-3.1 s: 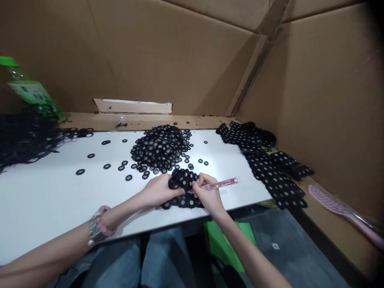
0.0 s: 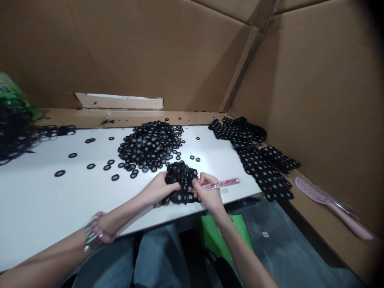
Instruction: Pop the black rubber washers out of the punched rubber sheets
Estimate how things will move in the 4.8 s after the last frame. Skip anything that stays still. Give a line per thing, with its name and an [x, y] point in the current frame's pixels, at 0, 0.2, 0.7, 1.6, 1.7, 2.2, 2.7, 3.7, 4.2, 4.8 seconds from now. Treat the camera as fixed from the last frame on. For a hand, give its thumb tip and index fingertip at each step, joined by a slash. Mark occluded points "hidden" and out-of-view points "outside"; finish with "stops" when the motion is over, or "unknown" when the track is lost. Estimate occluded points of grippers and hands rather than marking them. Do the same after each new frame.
black punched rubber sheet: [182, 182] [183, 183] [180, 183] [179, 182] [178, 186] [155, 200] [140, 202] [140, 206] [140, 207] [140, 203]
pink pen-shaped picking tool: [218, 185] [218, 184] [213, 181] [212, 182] [216, 182] [216, 189] [211, 192] [206, 192] [203, 194] [209, 199]
left hand: [181, 186]/[181, 182] [185, 188]/[183, 180] [179, 187]/[178, 179] [180, 186]/[179, 178] [178, 187]/[175, 177] [144, 186]/[140, 163] [175, 202]/[170, 185] [173, 198]/[161, 188] [173, 194]/[162, 193] [172, 188]/[167, 189]
right hand: [192, 180]/[201, 187] [191, 179]/[199, 187] [190, 179]/[197, 185] [189, 179]/[196, 187] [190, 177]/[199, 185] [185, 180]/[194, 191] [186, 180]/[192, 194] [180, 190]/[189, 197] [179, 190]/[187, 200] [181, 184]/[187, 196]

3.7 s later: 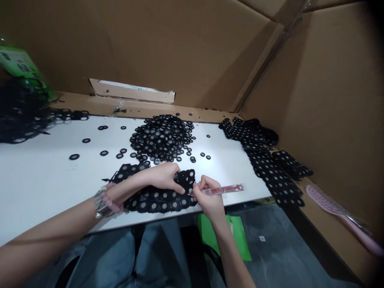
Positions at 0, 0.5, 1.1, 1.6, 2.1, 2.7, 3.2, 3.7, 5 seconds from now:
black punched rubber sheet: [154, 197] [152, 198] [153, 194] [151, 192] [152, 192] [155, 188] [156, 189] [165, 183] [182, 205]
pink pen-shaped picking tool: [220, 190] [216, 192] [224, 198] [214, 186] [214, 187] [227, 194] [261, 231] [320, 277] [172, 178]
left hand: [186, 193]/[173, 181] [185, 189]/[174, 186] [186, 182]/[180, 183] [184, 179]/[173, 180] [185, 180]/[175, 181] [183, 172]/[175, 169] [187, 183]/[192, 185] [229, 130]/[239, 123] [138, 187]/[128, 194]
right hand: [193, 185]/[202, 193] [191, 186]/[200, 196] [194, 180]/[201, 192] [191, 175]/[197, 184] [190, 175]/[196, 186] [203, 174]/[210, 186] [235, 193]/[239, 212] [295, 230]/[300, 263] [143, 178]/[153, 183]

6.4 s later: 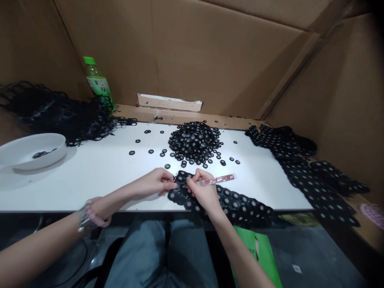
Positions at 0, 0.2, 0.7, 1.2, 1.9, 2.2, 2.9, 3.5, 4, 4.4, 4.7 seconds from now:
black punched rubber sheet: [225, 202] [224, 202] [224, 203] [235, 207] [212, 197] [222, 200] [201, 187] [206, 185] [203, 187] [207, 186] [207, 184]
pink pen-shaped picking tool: [214, 181] [211, 182] [210, 184] [229, 181] [268, 232] [289, 259] [210, 168] [202, 175] [216, 169] [213, 171] [212, 170]
left hand: [179, 185]/[169, 194] [179, 186]/[169, 193] [180, 184]/[171, 190] [198, 187]/[193, 183] [198, 188]/[197, 178] [189, 182]/[186, 172] [175, 181]/[177, 170] [176, 180]/[174, 166] [176, 176]/[179, 166] [181, 183]/[181, 167] [180, 182]/[181, 165]
right hand: [186, 178]/[195, 184] [185, 179]/[193, 185] [184, 177]/[194, 186] [214, 163]/[220, 177] [236, 224]/[232, 222] [259, 217]/[274, 237] [183, 165]/[194, 174] [180, 177]/[188, 182] [193, 167]/[204, 174] [189, 175]/[197, 178] [188, 175]/[196, 179]

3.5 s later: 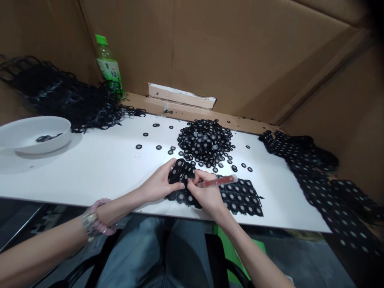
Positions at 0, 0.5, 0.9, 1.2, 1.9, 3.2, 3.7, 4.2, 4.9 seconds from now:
pink pen-shaped picking tool: [215, 182] [232, 177] [228, 179] [227, 178] [240, 181] [228, 189] [247, 186] stops
left hand: [185, 183]/[184, 168] [186, 179]/[189, 168] [191, 187]/[191, 169] [190, 186]/[192, 167] [189, 186]/[194, 163] [202, 185]/[196, 163] [199, 187]/[203, 166] [209, 189]/[204, 165] unknown
right hand: [190, 180]/[198, 188] [206, 172]/[217, 181] [200, 179]/[209, 185] [199, 180]/[208, 185] [216, 170]/[227, 179] [206, 185]/[215, 192] [223, 172]/[223, 184] [217, 185]/[226, 190] [217, 182]/[227, 190]

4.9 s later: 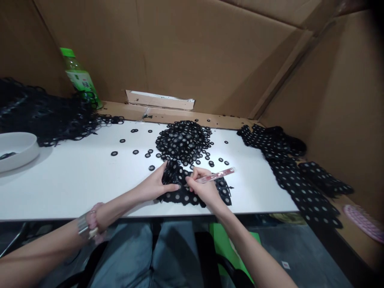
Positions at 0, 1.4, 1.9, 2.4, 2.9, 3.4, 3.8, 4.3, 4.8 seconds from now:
black punched rubber sheet: hidden [177, 193] [176, 195] [174, 195] [177, 197] [178, 198] [171, 195] [172, 199] [173, 201]
pink pen-shaped picking tool: [213, 177] [218, 180] [214, 184] [225, 179] [223, 180] [218, 187] [231, 182] stops
right hand: [188, 178]/[197, 185] [194, 181]/[202, 188] [192, 182]/[200, 190] [200, 178]/[208, 184] [201, 183]/[209, 188] [197, 183]/[206, 191] [204, 178]/[215, 186] [206, 182]/[215, 189] [206, 182]/[214, 189]

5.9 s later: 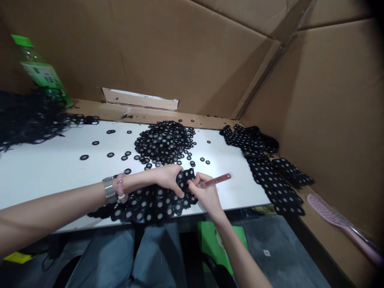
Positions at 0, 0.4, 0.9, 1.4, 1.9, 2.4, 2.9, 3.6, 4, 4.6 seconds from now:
pink pen-shaped picking tool: [212, 182] [213, 182] [208, 192] [212, 178] [206, 177] [201, 178] [214, 180] [214, 184] [208, 180] [204, 185]
left hand: [184, 197]/[183, 178] [184, 195]/[188, 176] [182, 193]/[186, 179] [178, 192]/[183, 172] [176, 190]/[180, 177] [177, 189]/[179, 175] [178, 192]/[177, 181] [181, 187]/[172, 183] stops
right hand: [189, 182]/[197, 189] [190, 182]/[198, 189] [187, 184]/[195, 193] [190, 169]/[197, 180] [185, 180]/[193, 185] [183, 179]/[190, 186] [192, 172]/[198, 183] [190, 175]/[198, 186] [186, 177]/[193, 186] [184, 178]/[192, 189]

